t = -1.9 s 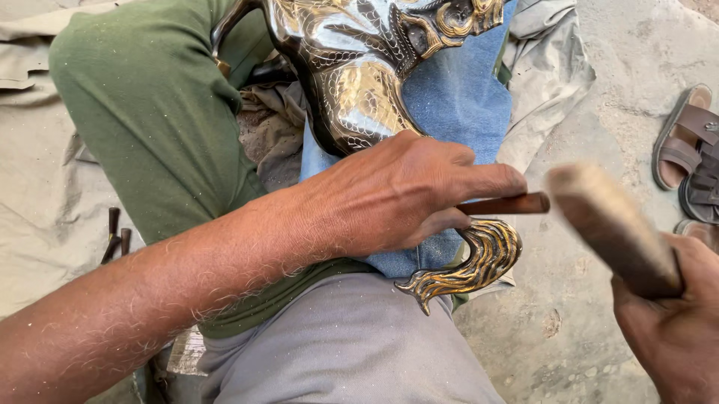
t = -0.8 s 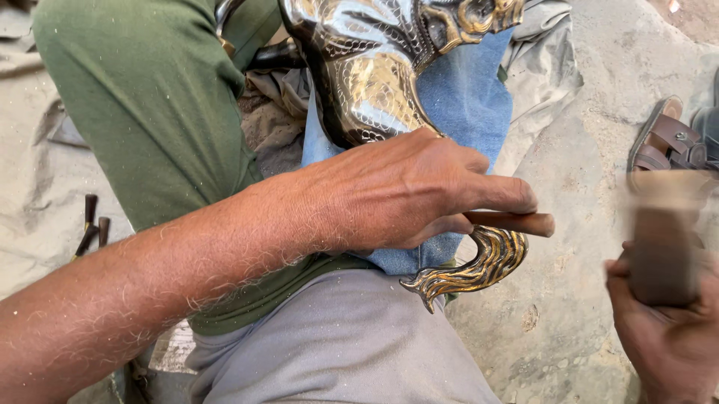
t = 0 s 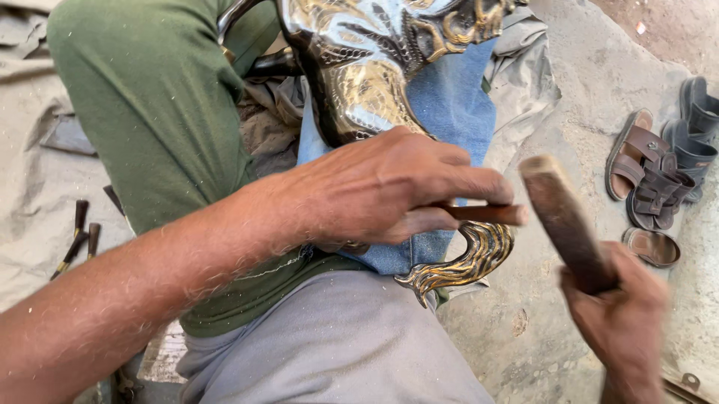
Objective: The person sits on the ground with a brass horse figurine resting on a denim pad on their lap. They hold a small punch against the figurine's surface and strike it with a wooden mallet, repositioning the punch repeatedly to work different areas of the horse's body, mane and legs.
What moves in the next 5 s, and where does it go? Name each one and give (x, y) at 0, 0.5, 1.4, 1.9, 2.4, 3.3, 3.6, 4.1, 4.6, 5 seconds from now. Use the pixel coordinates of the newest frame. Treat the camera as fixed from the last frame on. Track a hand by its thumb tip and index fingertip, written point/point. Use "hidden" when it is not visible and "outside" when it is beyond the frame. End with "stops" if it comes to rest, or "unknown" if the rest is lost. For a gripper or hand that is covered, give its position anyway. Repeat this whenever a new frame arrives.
small brown-handled punch: (481, 213) (507, 192) (515, 220) (517, 237) (516, 235) (508, 242) (504, 244) (497, 248) (490, 244) (485, 252)
wooden mallet stick: (567, 224) (612, 318) (615, 244) (600, 259) (607, 306) (618, 315) (572, 263) (640, 309) (631, 301) (591, 285)
left hand: (469, 233)/(514, 203) (482, 208)/(519, 173) (497, 223)/(528, 205) (505, 239)/(519, 214) (495, 229)/(537, 219) (499, 245)/(514, 232) (496, 242)/(520, 232) (481, 243)/(509, 240) (462, 249)/(509, 238) (457, 254)/(500, 248)
right hand: (565, 274)/(579, 260) (586, 322)/(622, 275) (548, 273)/(569, 260) (542, 282)/(568, 271) (545, 280)/(580, 273) (561, 288)/(579, 293) (553, 287)/(572, 291) (564, 287)/(585, 292) (552, 289)/(576, 289) (565, 286)/(583, 284)

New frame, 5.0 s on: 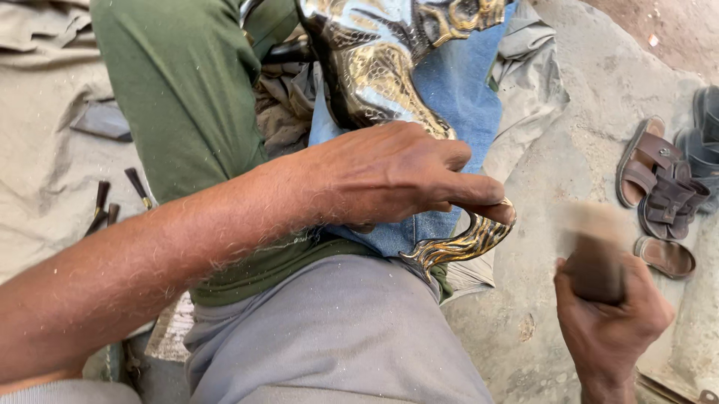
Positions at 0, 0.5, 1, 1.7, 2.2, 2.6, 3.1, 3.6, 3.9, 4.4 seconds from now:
brass horse figurine: (376, 95) (376, 95) (376, 95) (376, 95) (354, 106) (351, 107) (189, 110) (255, 85) (299, 115) (302, 115)
small brown-handled punch: (489, 210) (484, 206) (475, 207) (326, 48) outside outside hidden hidden hidden (320, 157)
wooden mallet stick: (595, 256) (597, 244) (667, 284) (482, 251) hidden hidden hidden hidden hidden hidden
left hand: (462, 213)/(503, 205) (451, 218)/(496, 204) (446, 211)/(492, 198) (334, 100)/(331, 28) outside outside outside (186, 197)/(115, 182) (271, 235)/(272, 215) (322, 169)/(330, 171)
right hand: (570, 258)/(587, 255) (564, 266)/(586, 257) (572, 261)/(598, 266) (459, 249)/(465, 244) (449, 272)/(489, 220) (458, 228)/(453, 204) (454, 178)/(422, 163) outside outside outside

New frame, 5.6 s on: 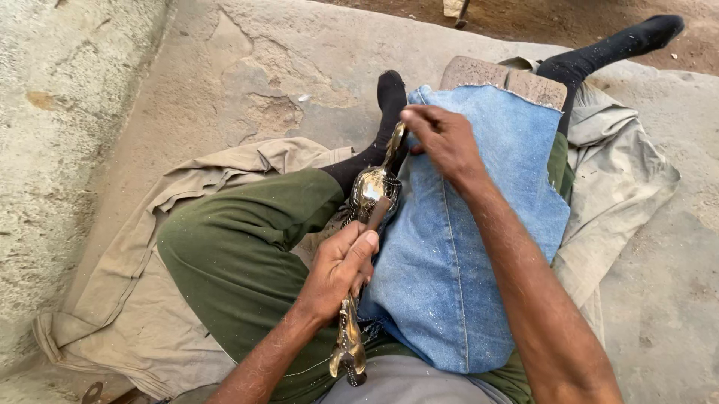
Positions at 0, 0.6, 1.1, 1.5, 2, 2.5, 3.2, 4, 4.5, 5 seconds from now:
small brown-handled punch: (377, 215) (352, 195) (349, 170) (381, 123) (410, 82) (410, 79) (432, 82) (433, 85) (436, 85) (430, 84)
wooden mallet stick: hidden hidden hidden (591, 356) (614, 188) (631, 27) (538, 46) (628, 17) (567, 33) (633, 19)
left hand: (368, 236)/(370, 254) (350, 219)/(355, 215) (362, 196)/(362, 178) (382, 150)/(383, 133) (409, 106)/(409, 85) (412, 103)/(410, 80) (425, 111)/(431, 74) (426, 110)/(437, 69) (427, 112)/(439, 73) (425, 113)/(434, 68)
right hand: (404, 109)/(400, 108) (623, 228)/(623, 226) (540, 326)/(542, 326) (588, 333)/(587, 341) (579, 230)/(589, 208) (560, 133)/(579, 102) (599, 108)/(592, 81) (584, 69)/(605, 29) (596, 126)/(597, 101) (591, 100)/(605, 65)

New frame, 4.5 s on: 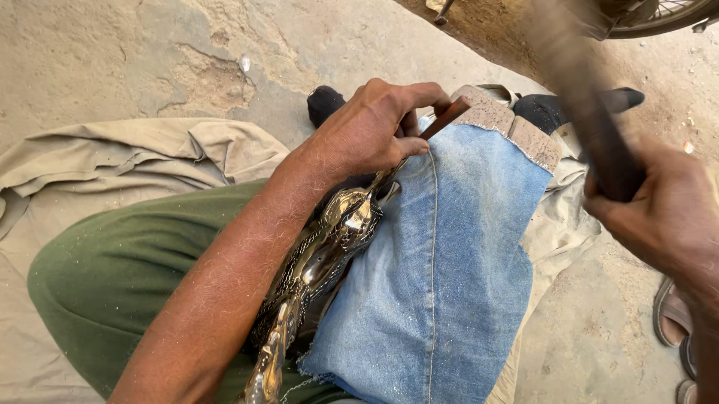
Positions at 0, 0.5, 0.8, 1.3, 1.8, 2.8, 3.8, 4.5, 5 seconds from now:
small brown-handled punch: (442, 121) (435, 119) (435, 123) (433, 129) (428, 127) (427, 133) (421, 133) (420, 142) (410, 136)
wooden mallet stick: (584, 101) (664, 119) (679, 146) (543, 143) (676, 107) (679, 198) (612, 113) (587, 114) (575, 122)
left hand: (424, 149)/(447, 107) (421, 151)/(445, 102) (420, 151)/(448, 104) (424, 157)/(443, 112) (418, 155)/(443, 106) (422, 161)/(442, 110) (419, 159)/(434, 111) (418, 165)/(428, 124) (414, 157)/(420, 113)
right hand: (585, 206)/(595, 183) (596, 186)/(620, 154) (614, 176)/(644, 153) (612, 221)/(614, 191) (596, 191)/(623, 160) (608, 201)/(642, 185) (618, 199)/(642, 179) (602, 190)/(630, 182) (622, 192)/(641, 188)

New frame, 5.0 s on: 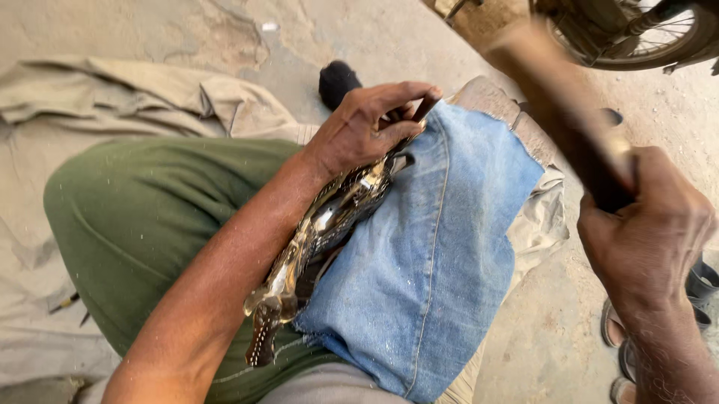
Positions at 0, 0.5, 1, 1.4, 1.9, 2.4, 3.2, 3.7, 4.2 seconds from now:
small brown-handled punch: (422, 110) (420, 115) (418, 118) (421, 127) (422, 122) (424, 130) (411, 120) (409, 118) (416, 124)
wooden mallet stick: (567, 118) (592, 102) (525, 137) (522, 149) (532, 148) (622, 150) (674, 182) (567, 144) (576, 150)
left hand: (422, 132)/(435, 89) (421, 136)/(432, 103) (422, 137)/(429, 101) (423, 143)/(428, 118) (424, 138)/(431, 106) (423, 146)/(434, 122) (419, 140)/(426, 111) (420, 134)/(421, 104) (422, 139)/(425, 118)
right hand: (599, 184)/(616, 180) (589, 181)/(612, 176) (604, 201)/(611, 191) (611, 202)/(617, 193) (610, 190)/(617, 191) (613, 194)/(614, 190) (580, 186)/(597, 186) (597, 194)/(610, 210) (597, 196)/(609, 195)

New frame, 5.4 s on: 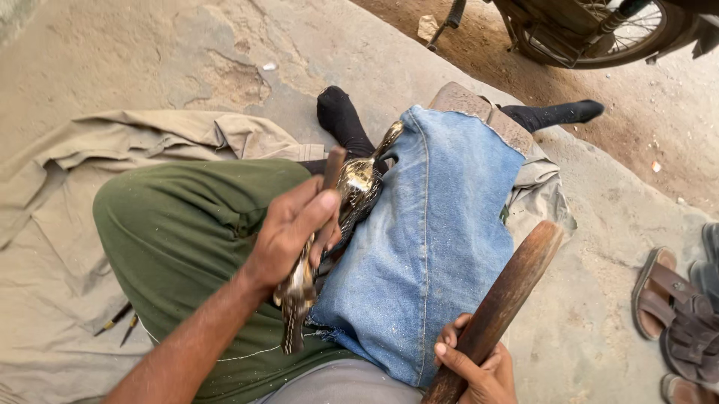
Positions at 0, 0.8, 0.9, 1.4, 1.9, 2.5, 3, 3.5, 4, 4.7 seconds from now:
brass horse figurine: (337, 224) (268, 292) (259, 329) outside outside outside (492, 335) stops
small brown-handled punch: (330, 185) (420, 273) (452, 304) hidden (592, 388) outside (548, 255) (581, 251) (626, 275) (632, 295)
wooden mallet stick: (497, 312) (456, 320) (455, 319) outside outside (561, 372) outside outside outside outside
left hand: (324, 199)/(331, 219) outside unknown
right hand: (441, 346)/(458, 323) (412, 340)/(428, 319) (410, 337)/(428, 315) outside (467, 395)/(496, 371) (509, 370)/(507, 348) outside outside outside outside

